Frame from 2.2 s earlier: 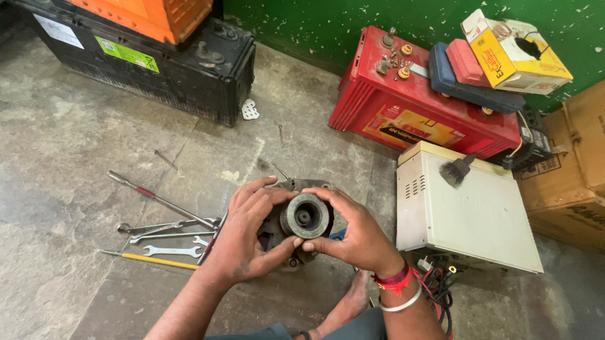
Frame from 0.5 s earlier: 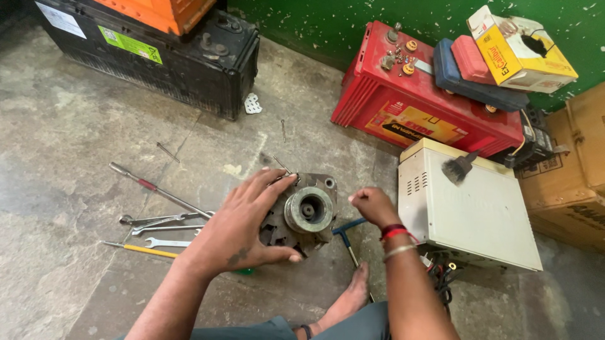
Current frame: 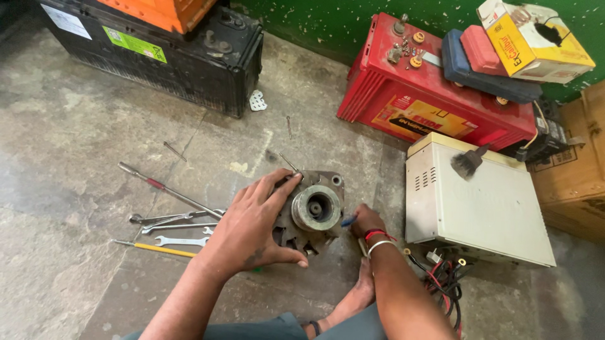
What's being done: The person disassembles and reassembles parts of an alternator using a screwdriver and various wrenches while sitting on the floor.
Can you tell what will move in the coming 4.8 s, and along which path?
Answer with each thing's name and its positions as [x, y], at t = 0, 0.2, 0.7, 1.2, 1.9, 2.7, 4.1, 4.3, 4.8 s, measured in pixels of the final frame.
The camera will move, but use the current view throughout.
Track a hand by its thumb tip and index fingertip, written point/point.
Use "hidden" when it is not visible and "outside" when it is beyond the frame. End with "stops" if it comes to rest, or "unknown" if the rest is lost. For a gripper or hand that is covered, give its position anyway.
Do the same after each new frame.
alternator with pulley: [307, 213] [307, 215] [312, 212] [314, 212] [311, 213] [310, 213] [289, 217] [290, 216] [292, 213]
blue T-handle socket wrench: [363, 247] [364, 248] [385, 220] [491, 299] [421, 278] [409, 268] [407, 262] [410, 255] [406, 246]
left hand: [304, 268]/[295, 172] [305, 270]/[297, 168] [309, 266]/[303, 173] [309, 275]/[308, 175] [309, 268]/[306, 176] [293, 271]/[303, 175] [342, 266]/[341, 255] [337, 265]/[336, 254] [334, 263]/[331, 249]
right hand: [354, 221]/[357, 213] [351, 215]/[359, 211] [377, 188]/[381, 175] [586, 225]/[531, 223] [573, 301]/[522, 280] [589, 288]/[499, 317] [515, 213]/[479, 199] [504, 280]/[459, 223] [542, 247]/[489, 227]

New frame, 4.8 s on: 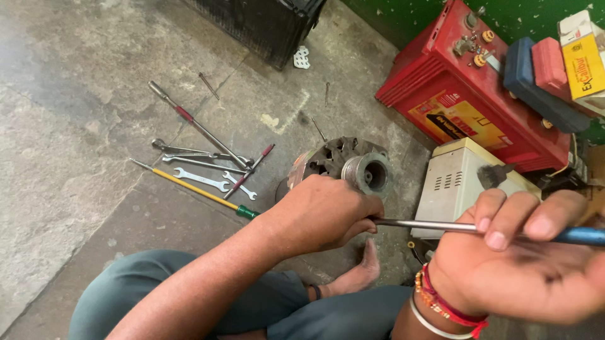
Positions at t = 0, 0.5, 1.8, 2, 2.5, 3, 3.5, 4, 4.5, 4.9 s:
blue T-handle socket wrench: [477, 229] [477, 230] [479, 238] [473, 253] [479, 248] [473, 234] [477, 237] [476, 231] [479, 231] [479, 227]
left hand: [372, 230]/[369, 215] [371, 232]/[362, 221] [370, 237]/[367, 224] [365, 239]/[367, 226] [363, 237]/[365, 223] [354, 214]/[366, 211] [357, 214]/[363, 211] [358, 215]/[362, 210] [360, 217]/[365, 212] [363, 219]/[367, 214]
right hand: outside/[574, 231] outside/[560, 239] outside/[568, 254] outside/[604, 237] outside outside/[562, 254] outside/[571, 267] [588, 268]/[554, 264] [600, 264]/[562, 252] [594, 266]/[556, 245]

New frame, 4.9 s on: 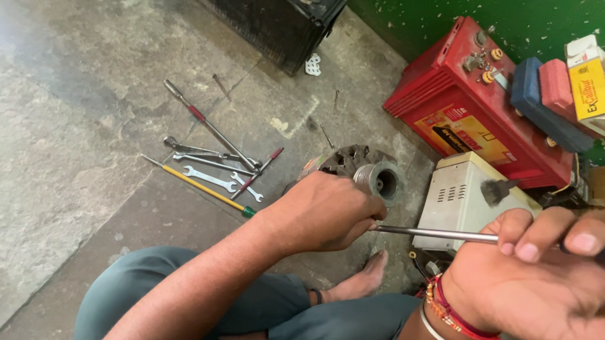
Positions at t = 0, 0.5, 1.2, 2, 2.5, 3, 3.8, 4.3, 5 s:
alternator with pulley: [357, 173] [350, 172] [347, 169] [372, 178] [372, 184] [370, 180] [363, 190] [356, 187] [346, 184]
blue T-handle socket wrench: [487, 238] [494, 242] [480, 259] outside outside outside outside outside [432, 269]
long thin bolt: hidden hidden hidden hidden hidden hidden [371, 237] [371, 228] [372, 261]
left hand: [372, 222]/[376, 218] [380, 229]/[374, 224] [378, 234]/[384, 223] [394, 245]/[401, 227] [402, 241]/[405, 221] [404, 239]/[389, 210] [367, 246]/[369, 227] [360, 234]/[352, 222] [364, 234]/[371, 221]
right hand: [600, 282]/[563, 259] outside/[570, 254] outside outside/[557, 255] outside/[532, 232] outside/[542, 219] outside [456, 178]/[435, 184] [371, 200]/[371, 202]

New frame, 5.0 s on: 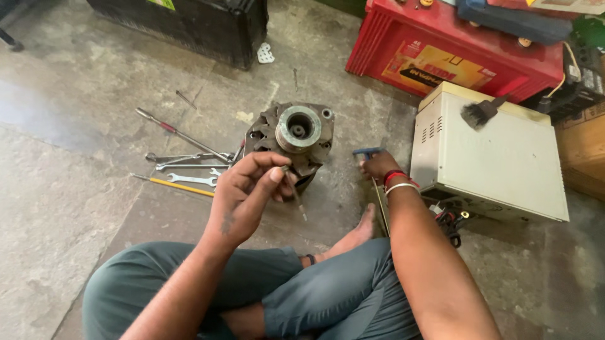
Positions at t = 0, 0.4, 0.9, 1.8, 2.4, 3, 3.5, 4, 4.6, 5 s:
blue T-handle socket wrench: [378, 194] [356, 198] stops
long thin bolt: [296, 195] [284, 207] [289, 199] [459, 151] [433, 128] hidden hidden [296, 221] [187, 116] [187, 116]
left hand: [276, 172]/[286, 161] [265, 180]/[274, 172] [253, 172]/[259, 176] [264, 184]/[241, 132] [267, 183]/[243, 132] [231, 154]/[240, 135] [203, 150]/[218, 153] [278, 240]/[284, 229] [190, 131]/[190, 133] [161, 120]/[155, 120]
right hand: [360, 163]/[361, 166] [344, 163]/[348, 170] [269, 205]/[258, 184] [469, 153]/[477, 149] [421, 134]/[422, 124] [384, 166]/[387, 161] [379, 166]/[385, 174] [295, 218]/[302, 223] [275, 242]/[273, 228] [287, 241]/[285, 227]

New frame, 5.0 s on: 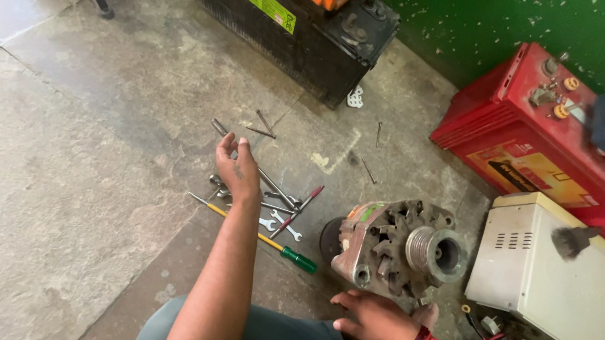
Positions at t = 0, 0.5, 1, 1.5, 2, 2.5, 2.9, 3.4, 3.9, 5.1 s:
alternator with pulley: [392, 246] [392, 246] [390, 247] [397, 246] [388, 237] [385, 238] [376, 223] [375, 223] [371, 212] [383, 231]
left hand: [242, 138]/[233, 133] [357, 167]/[355, 157] [404, 218]/[406, 202] [388, 305]/[418, 189] [360, 312]/[369, 203] [373, 307]/[363, 212] [368, 284]/[344, 188] [326, 262]/[341, 196] [329, 231]/[341, 209] [352, 264]/[346, 209]
right hand: [340, 326]/[336, 300] [349, 322]/[351, 306] [363, 338]/[365, 321] [398, 339]/[403, 324] [461, 224]/[419, 213] [463, 228]/[419, 207] [466, 210]/[414, 185] [459, 226]/[425, 192] [437, 224]/[403, 198] [447, 247]/[416, 212]

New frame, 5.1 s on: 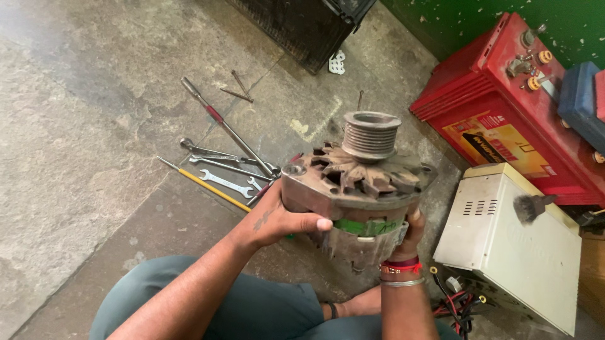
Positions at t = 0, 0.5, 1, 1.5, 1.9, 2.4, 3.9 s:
alternator with pulley: [357, 195] [344, 185] [343, 184] [336, 181] [344, 181] [336, 174] [336, 176]
left hand: [325, 224]/[322, 171] [305, 186]/[299, 149] [296, 177]/[301, 135] [283, 176]/[299, 128] [291, 187]/[306, 132] [289, 182]/[297, 124] [302, 183]/[315, 137]
right hand: [418, 209]/[391, 177] [406, 202]/[369, 173] [398, 191]/[362, 179] [394, 190]/[356, 176] [399, 188]/[364, 170] [409, 178]/[363, 166] [393, 172]/[358, 163]

